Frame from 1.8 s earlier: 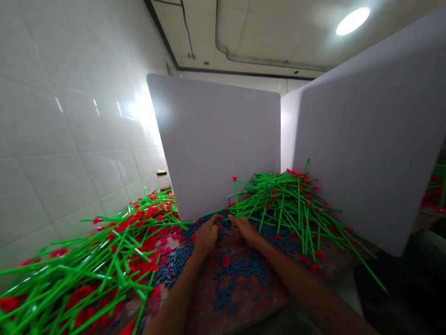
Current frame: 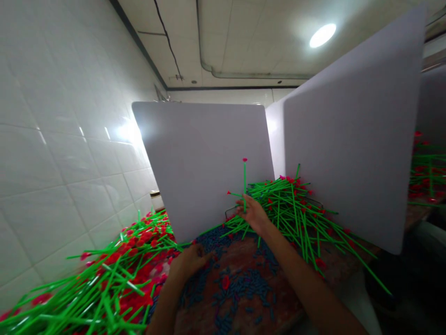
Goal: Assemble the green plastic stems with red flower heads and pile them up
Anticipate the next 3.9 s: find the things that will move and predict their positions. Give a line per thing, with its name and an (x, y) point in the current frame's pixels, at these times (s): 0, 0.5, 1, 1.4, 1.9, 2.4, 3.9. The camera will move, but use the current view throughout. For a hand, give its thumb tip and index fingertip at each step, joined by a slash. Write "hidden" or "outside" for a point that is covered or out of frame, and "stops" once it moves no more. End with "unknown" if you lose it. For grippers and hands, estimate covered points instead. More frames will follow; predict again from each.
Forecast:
left hand: (211, 252)/(202, 258) (210, 251)/(209, 254) (203, 247)/(204, 247) (195, 240)/(192, 244) (177, 263)/(174, 255) (184, 257)/(191, 245) (215, 237)/(214, 238)
right hand: (242, 200)/(240, 199) (224, 233)/(224, 237) (231, 237)/(227, 237) (228, 252)/(226, 250) (229, 250)/(228, 250) (228, 252)/(227, 250) (227, 238)/(225, 238)

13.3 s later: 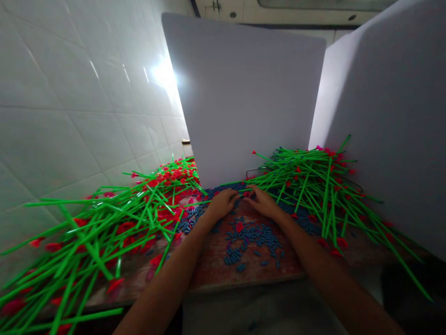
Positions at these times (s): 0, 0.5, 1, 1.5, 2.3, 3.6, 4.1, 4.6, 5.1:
green stem with red flower head: (213, 200) (218, 197) (217, 180) (229, 192) (229, 193) (220, 195) (220, 198) (220, 187) (230, 174)
left hand: (239, 198)/(240, 199) (241, 201)/(242, 198) (219, 179)/(217, 175) (240, 192)/(237, 194) (239, 192)/(235, 195) (244, 195)/(243, 200) (244, 199)/(245, 202) (244, 202)/(248, 200) (242, 190)/(240, 193)
right hand: (246, 201)/(244, 190) (246, 201)/(247, 198) (243, 207)/(244, 203) (250, 223)/(251, 223) (256, 191)/(257, 190) (251, 196)/(248, 197) (251, 198)/(248, 200) (246, 206)/(246, 206) (242, 203)/(245, 210)

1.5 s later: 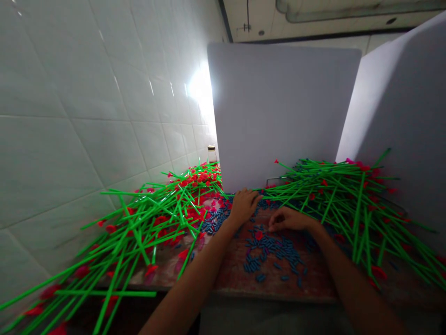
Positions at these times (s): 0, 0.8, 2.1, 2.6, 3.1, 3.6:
green stem with red flower head: (251, 196) (251, 197) (243, 198) (243, 201) (242, 191) (253, 178)
left hand: (262, 197)/(259, 199) (261, 198)/(257, 200) (266, 201)/(264, 205) (265, 204)/(265, 208) (265, 208)/(269, 206) (265, 196)/(262, 198)
right hand: (271, 230)/(271, 230) (279, 199)/(279, 198) (274, 203)/(270, 203) (273, 205)/(269, 206) (267, 212)/(266, 212) (264, 209)/(265, 216)

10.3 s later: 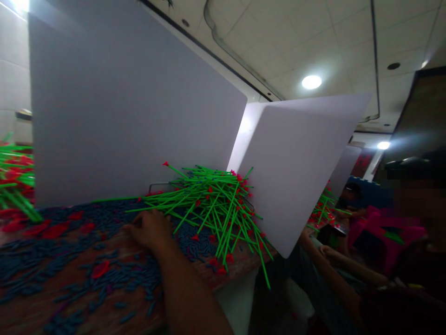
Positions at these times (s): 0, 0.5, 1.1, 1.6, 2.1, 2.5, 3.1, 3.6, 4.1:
green stem with red flower head: hidden hidden hidden hidden (85, 214) (75, 214) (81, 213) (76, 216) (138, 194)

